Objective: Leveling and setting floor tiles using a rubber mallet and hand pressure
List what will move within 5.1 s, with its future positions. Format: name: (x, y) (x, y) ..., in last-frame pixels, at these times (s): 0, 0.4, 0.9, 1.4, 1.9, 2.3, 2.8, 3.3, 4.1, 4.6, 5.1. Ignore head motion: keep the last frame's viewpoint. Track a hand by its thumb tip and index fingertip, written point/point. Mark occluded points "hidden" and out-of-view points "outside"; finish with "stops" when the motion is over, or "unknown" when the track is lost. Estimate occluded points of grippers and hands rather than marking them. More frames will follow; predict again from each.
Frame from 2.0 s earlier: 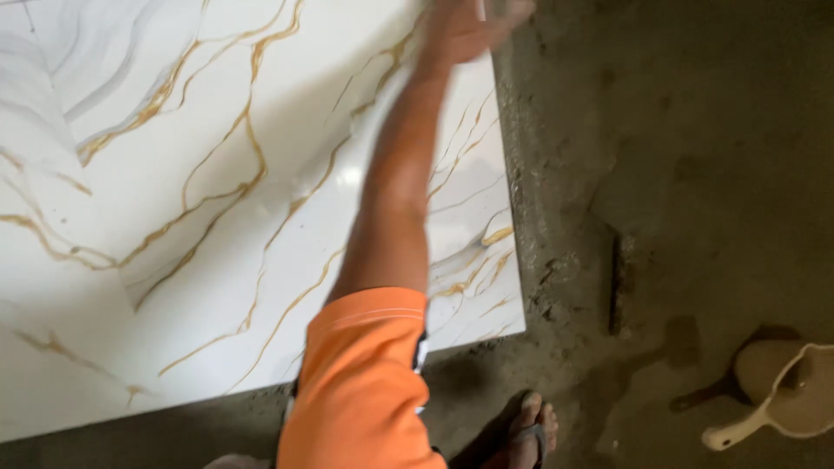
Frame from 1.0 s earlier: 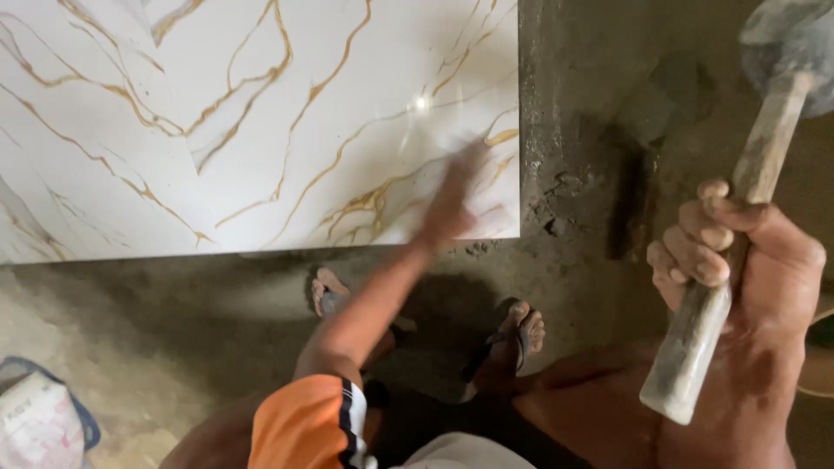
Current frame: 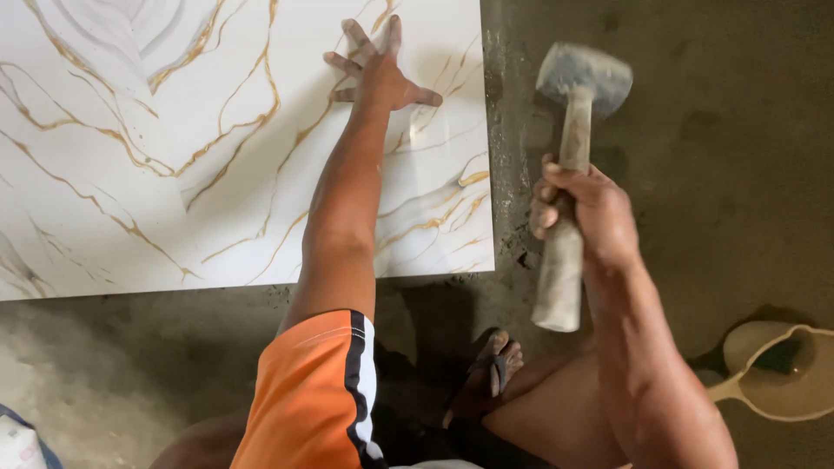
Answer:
rubber mallet with wooden handle: (575, 150) (491, 59) (457, 48) (453, 72) (464, 119) (451, 201) (432, 256) (425, 255) (418, 258) stops
left hand: (443, 108)/(393, 18) (432, 93)/outside (427, 89)/outside (428, 86)/outside (416, 94)/(390, 20) (379, 214)/(327, 148) (374, 239)/(320, 182) (365, 228)/(314, 172) (360, 223)/(306, 165) (356, 210)/(304, 156) (367, 212)/(303, 151)
right hand: (548, 171)/(549, 164) (481, 76)/(474, 107) (445, 80)/(460, 103) (448, 105)/(466, 125) (460, 156)/(474, 173) (440, 240)/(448, 247) (417, 287)/(421, 298) (402, 286)/(407, 296) stops

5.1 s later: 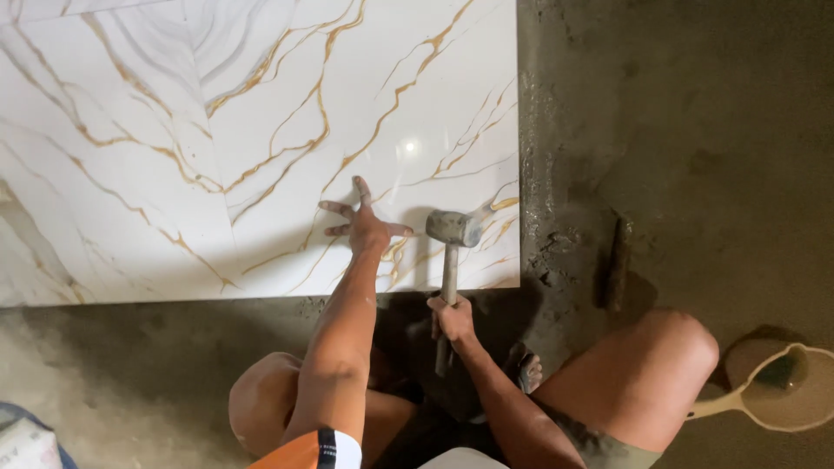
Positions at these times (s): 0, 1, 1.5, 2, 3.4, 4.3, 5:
rubber mallet with wooden handle: (450, 274) (464, 277) (460, 221) (422, 164) (352, 206) (289, 212) (360, 160)
left hand: (412, 232)/(355, 174) (436, 263)/(397, 209) (432, 230)/(377, 174) (362, 200)/(339, 155) (295, 237)/(219, 215) (280, 240)/(235, 214) (284, 171)/(213, 121)
right hand: (428, 301)/(436, 312) (451, 304)/(452, 312) (444, 256)/(443, 260) (420, 208)/(425, 217) (351, 230)/(367, 244) (290, 231)/(309, 249) (361, 177)/(363, 193)

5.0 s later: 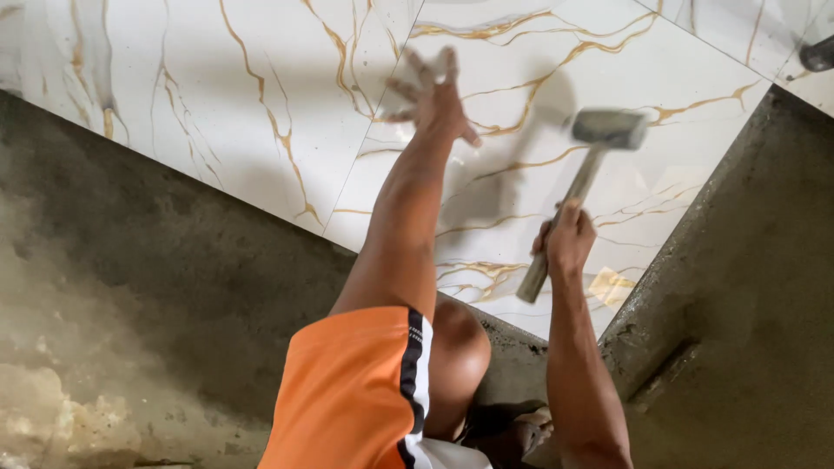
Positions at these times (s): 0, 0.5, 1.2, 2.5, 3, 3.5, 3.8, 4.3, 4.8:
rubber mallet with wooden handle: (582, 181) (561, 99) (538, 131) (558, 164) (563, 153) (545, 170) (528, 195) (525, 231) (512, 247)
left hand: (484, 141)/(448, 47) (503, 91)/outside (501, 88)/outside (517, 60)/outside unknown
right hand: (576, 198)/(554, 209) (550, 120)/(537, 149) (524, 150)/(514, 173) (524, 183)/(525, 193) (524, 179)/(524, 188) (516, 188)/(518, 199) (504, 215)/(508, 222) (520, 263)/(501, 274) (495, 266)/(490, 279)

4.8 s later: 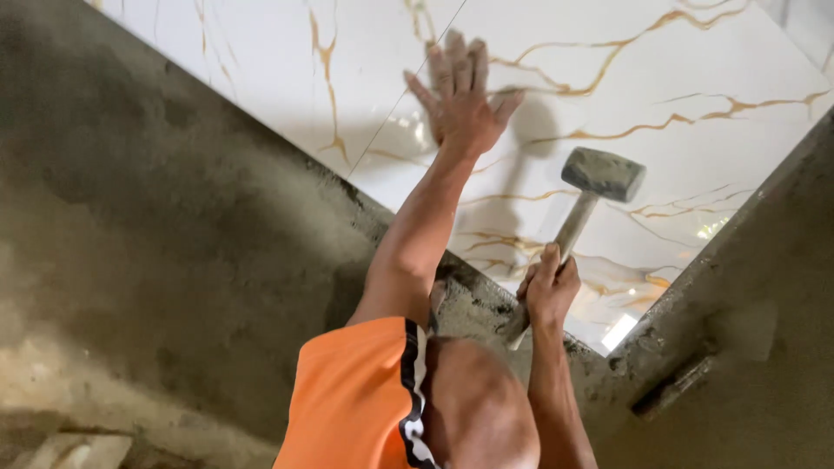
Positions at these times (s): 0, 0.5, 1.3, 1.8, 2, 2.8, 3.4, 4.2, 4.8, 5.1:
rubber mallet with wooden handle: (573, 225) (595, 235) (739, 203) (709, 200) (714, 202) (704, 211) (697, 200) (679, 151) (679, 132) (679, 109)
left hand: (523, 90)/(478, 38) (540, 76)/(487, 26) (674, 182)/(688, 89) (683, 177)/(693, 82) (683, 175)/(688, 81) (648, 167)/(672, 57) (633, 156)/(653, 55) (627, 152)/(645, 53) (581, 65)/outside (578, 64)/outside
right hand: (551, 243)/(538, 260) (582, 250)/(572, 268) (717, 222)/(733, 215) (691, 221)/(703, 211) (690, 223)/(704, 212) (683, 234)/(693, 225) (676, 213)/(675, 213) (660, 171)/(650, 177) (651, 156)/(637, 161) (641, 137)/(633, 142)

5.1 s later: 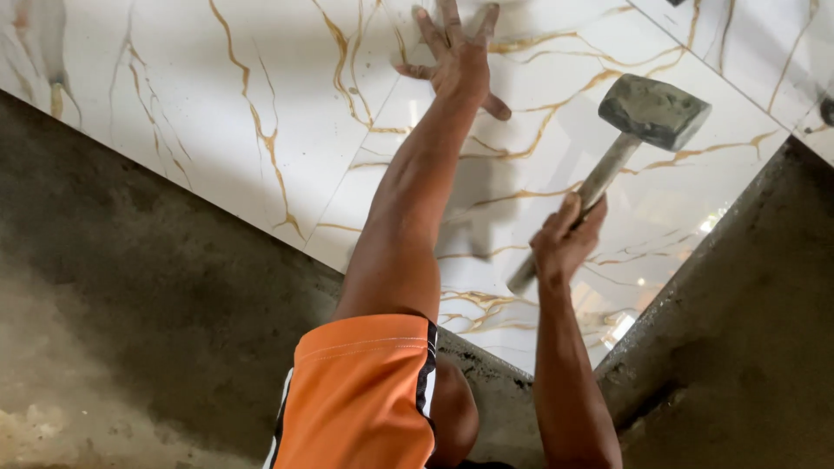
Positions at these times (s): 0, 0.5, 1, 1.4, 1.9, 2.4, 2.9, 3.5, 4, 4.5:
rubber mallet with wooden handle: (609, 167) (564, 125) (588, 163) (587, 197) (533, 175) (519, 178) (578, 191) (649, 167) (632, 118) (620, 99)
left hand: (511, 123)/(498, 13) (504, 120)/(492, 8) (506, 116)/(493, 4) (507, 112)/(497, 3) (513, 107)/outside (513, 100)/(492, 1) (492, 56)/outside (513, 109)/outside stops
right hand: (573, 196)/(570, 197) (543, 152)/(545, 154) (566, 189)/(560, 193) (541, 205)/(541, 209) (501, 190)/(499, 210) (494, 190)/(488, 205) (547, 213)/(558, 221) (659, 165)/(671, 179) (644, 135)/(652, 140) (640, 114)/(646, 119)

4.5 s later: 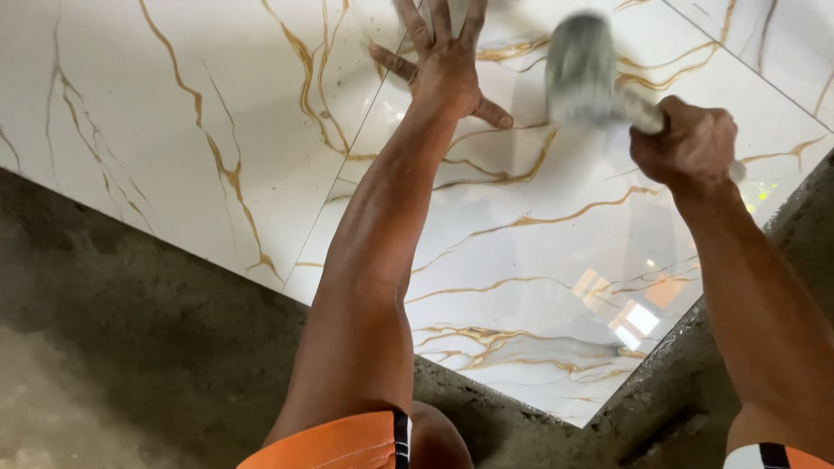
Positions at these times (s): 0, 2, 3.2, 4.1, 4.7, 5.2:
rubber mallet with wooden handle: (631, 107) (580, 211) (498, 327) (449, 329) (599, 401) (575, 378)
right hand: (654, 125)/(661, 131) (564, 245)/(587, 242) (485, 350)/(470, 332) (447, 342)/(432, 340) (587, 416)/(565, 400) (562, 391)/(539, 383)

